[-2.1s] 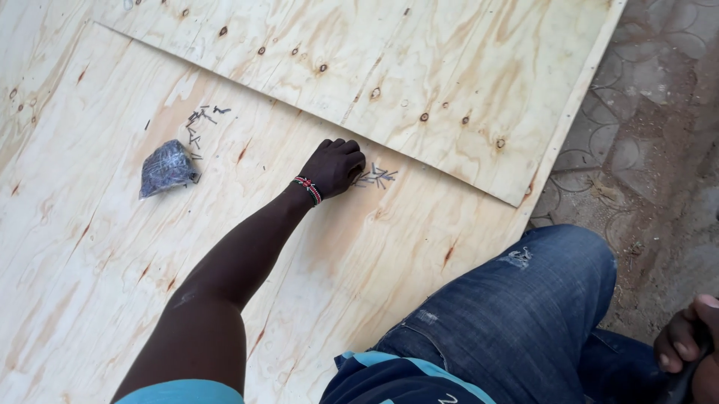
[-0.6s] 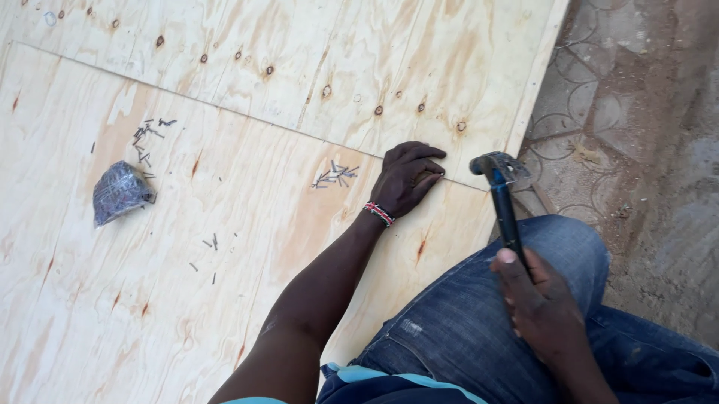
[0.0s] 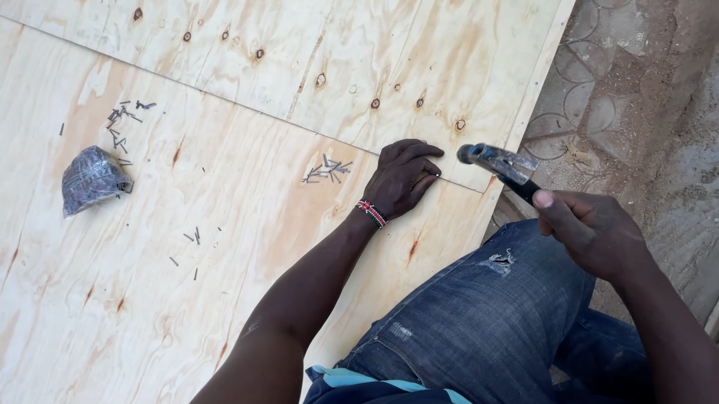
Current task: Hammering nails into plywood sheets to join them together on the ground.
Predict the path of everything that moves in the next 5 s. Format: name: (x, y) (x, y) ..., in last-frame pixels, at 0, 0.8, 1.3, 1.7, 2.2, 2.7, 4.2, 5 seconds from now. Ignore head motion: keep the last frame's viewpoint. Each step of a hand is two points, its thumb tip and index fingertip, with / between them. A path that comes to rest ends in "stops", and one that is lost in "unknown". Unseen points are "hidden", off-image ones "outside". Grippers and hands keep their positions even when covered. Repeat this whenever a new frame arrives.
claw hammer with black handle: (515, 180) (484, 187) (536, 164) (531, 181) (474, 186) (495, 195) (420, 171) (338, 123)
left hand: (436, 179)/(434, 176) (436, 184)/(435, 180) (432, 184)/(433, 181) (405, 186)/(433, 154) (405, 183)/(432, 152) (409, 191)/(437, 144) (455, 219)/(454, 163) (432, 225)/(432, 196)
right hand: (543, 193)/(545, 235) (503, 193)/(513, 209) (558, 174)/(524, 181) (550, 192)/(523, 200) (492, 189)/(525, 219) (509, 204)/(506, 213) (436, 179)/(465, 198) (354, 131)/(369, 161)

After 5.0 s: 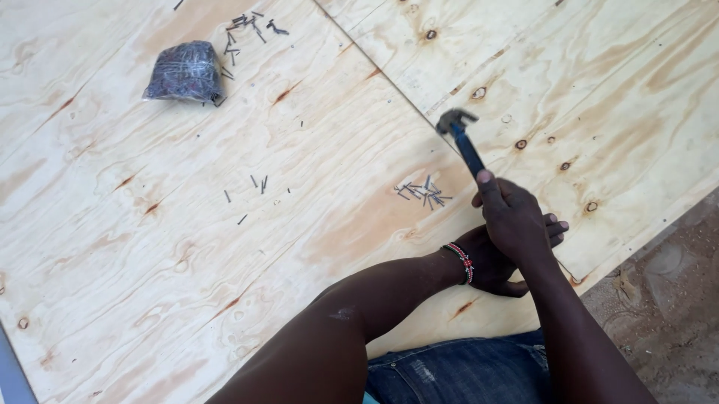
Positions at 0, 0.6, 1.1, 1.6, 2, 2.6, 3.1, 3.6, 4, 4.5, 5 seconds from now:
claw hammer with black handle: (471, 157) (409, 119) (407, 112) (363, 65) (362, 64) (491, 201) (582, 209) (536, 193) (547, 209) stops
knotty plywood sheet: (550, 101) (550, 101) (550, 101) (550, 101) (550, 101) (550, 101) (550, 101) (550, 101) (591, 104) (510, 122) (511, 59)
left hand: (503, 292)/(514, 264) (468, 284)/(489, 261) (376, 206)/(364, 159) (365, 199)/(356, 154) (368, 201)/(357, 157) (373, 200)/(358, 156) (363, 224)/(334, 187) (389, 197)/(356, 162) (395, 196)/(367, 161) (404, 188)/(374, 157) (460, 233)/(457, 173)
right hand: (487, 173)/(477, 205) (419, 139)/(422, 162) (420, 126)/(420, 159) (368, 76)/(380, 102) (371, 77)/(373, 109) (495, 229)/(499, 245) (559, 236)/(569, 231) (511, 219)/(530, 202) (624, 226)/(696, 235) (632, 230)/(679, 244) (637, 221)/(694, 239)

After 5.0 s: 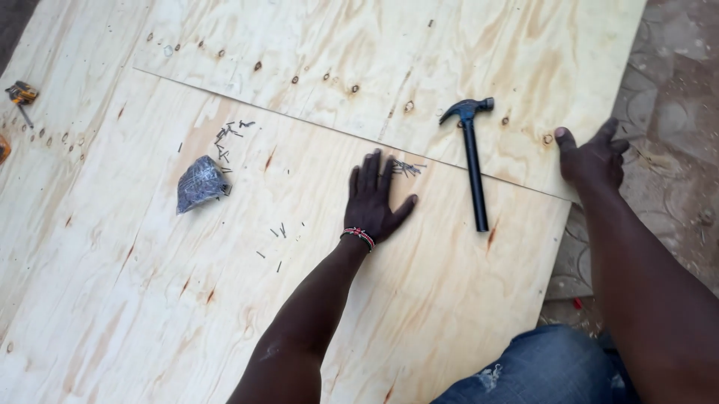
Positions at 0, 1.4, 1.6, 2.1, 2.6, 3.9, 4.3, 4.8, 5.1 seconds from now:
knotty plywood sheet: (404, 73) (392, 52) stops
plastic bag of nails: (202, 184) (202, 184) (202, 184) (202, 184) (202, 184) (75, 358) stops
bunch of loose dark nails: (228, 137) (228, 137) (228, 137) (228, 137) (208, 133) hidden (147, 345) stops
left hand: (414, 198)/(387, 155) (406, 160)/(378, 133) (317, 127)/(290, 114) (351, 118)/(315, 99) (251, 96)/(214, 96) (148, 314)/(118, 336) (245, 145)/(207, 140) (193, 136)/(153, 151) (178, 258)/(138, 288)
right hand: (561, 130)/(618, 121) (478, 179)/(508, 154) (471, 178)/(499, 158) (471, 182)/(497, 161) (471, 184)/(494, 159) (482, 179)/(503, 159) (477, 183)/(495, 160) (492, 187)/(508, 164) (487, 180)/(506, 158)

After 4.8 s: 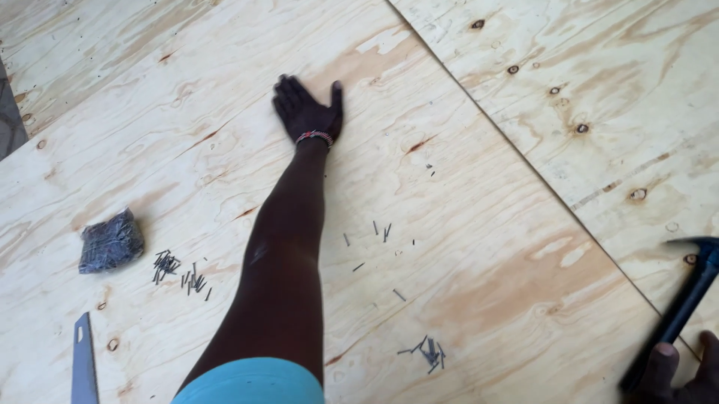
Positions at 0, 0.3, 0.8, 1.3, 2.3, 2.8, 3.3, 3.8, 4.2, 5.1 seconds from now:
knotty plywood sheet: (607, 112) (607, 112) (607, 112) (607, 112) (643, 163) (643, 163) (639, 159) (543, 145) (542, 176) (522, 213)
a few scattered nails: (372, 237) (372, 237) (372, 237) (330, 270) (225, 351) (226, 396) (226, 396) hidden hidden hidden
left hand: (337, 85)/(287, 77) (253, 205)/(201, 210) (489, 251)/(445, 206) (265, 277)/(225, 267) (295, 316)/(254, 298) (343, 317)/(289, 287) (447, 330)/(406, 277) (596, 215)/(571, 162) (573, 232)/(551, 184) (561, 243)/(557, 202)
right hand: (664, 351)/(704, 339) (666, 342)/(710, 333) (663, 347)/(711, 337) (652, 347)/(702, 336) (669, 396)/(699, 366) (650, 403)/(703, 377) outside outside outside outside

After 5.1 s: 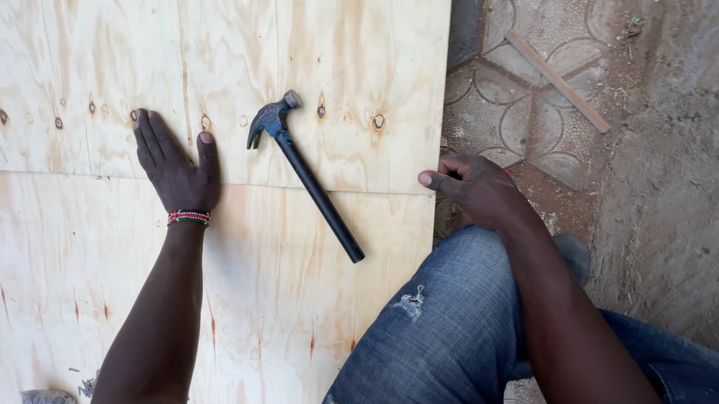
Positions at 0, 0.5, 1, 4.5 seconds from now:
knotty plywood sheet: (225, 90) (240, 104) (240, 108) (223, 13)
left hand: (205, 135)/(150, 115) (207, 137)/(153, 118) (206, 140)/(152, 122) (202, 345)/(198, 344)
right hand: (424, 180)/(435, 189) (434, 179)/(438, 188) (432, 183)/(437, 189) (437, 110)/(506, 98)

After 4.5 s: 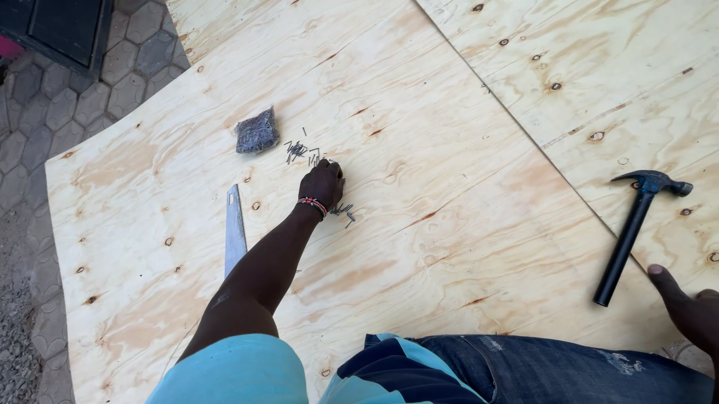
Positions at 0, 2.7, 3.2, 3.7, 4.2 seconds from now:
claw hammer with black handle: (627, 236) hidden (462, 31) (462, 38) (473, 29)
left hand: (340, 181)/(337, 178) (467, 69)/(470, 68) (468, 67)/(471, 66) (465, 64)/(466, 64) (462, 71)/(466, 49)

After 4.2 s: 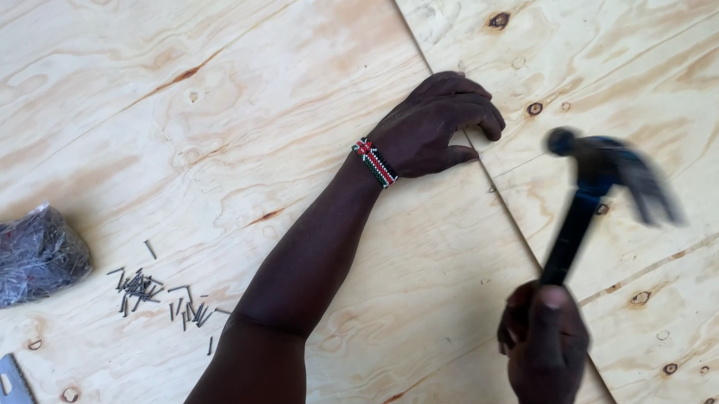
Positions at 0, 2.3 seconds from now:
left hand: (466, 165)/(485, 140) (275, 344)/(271, 334)

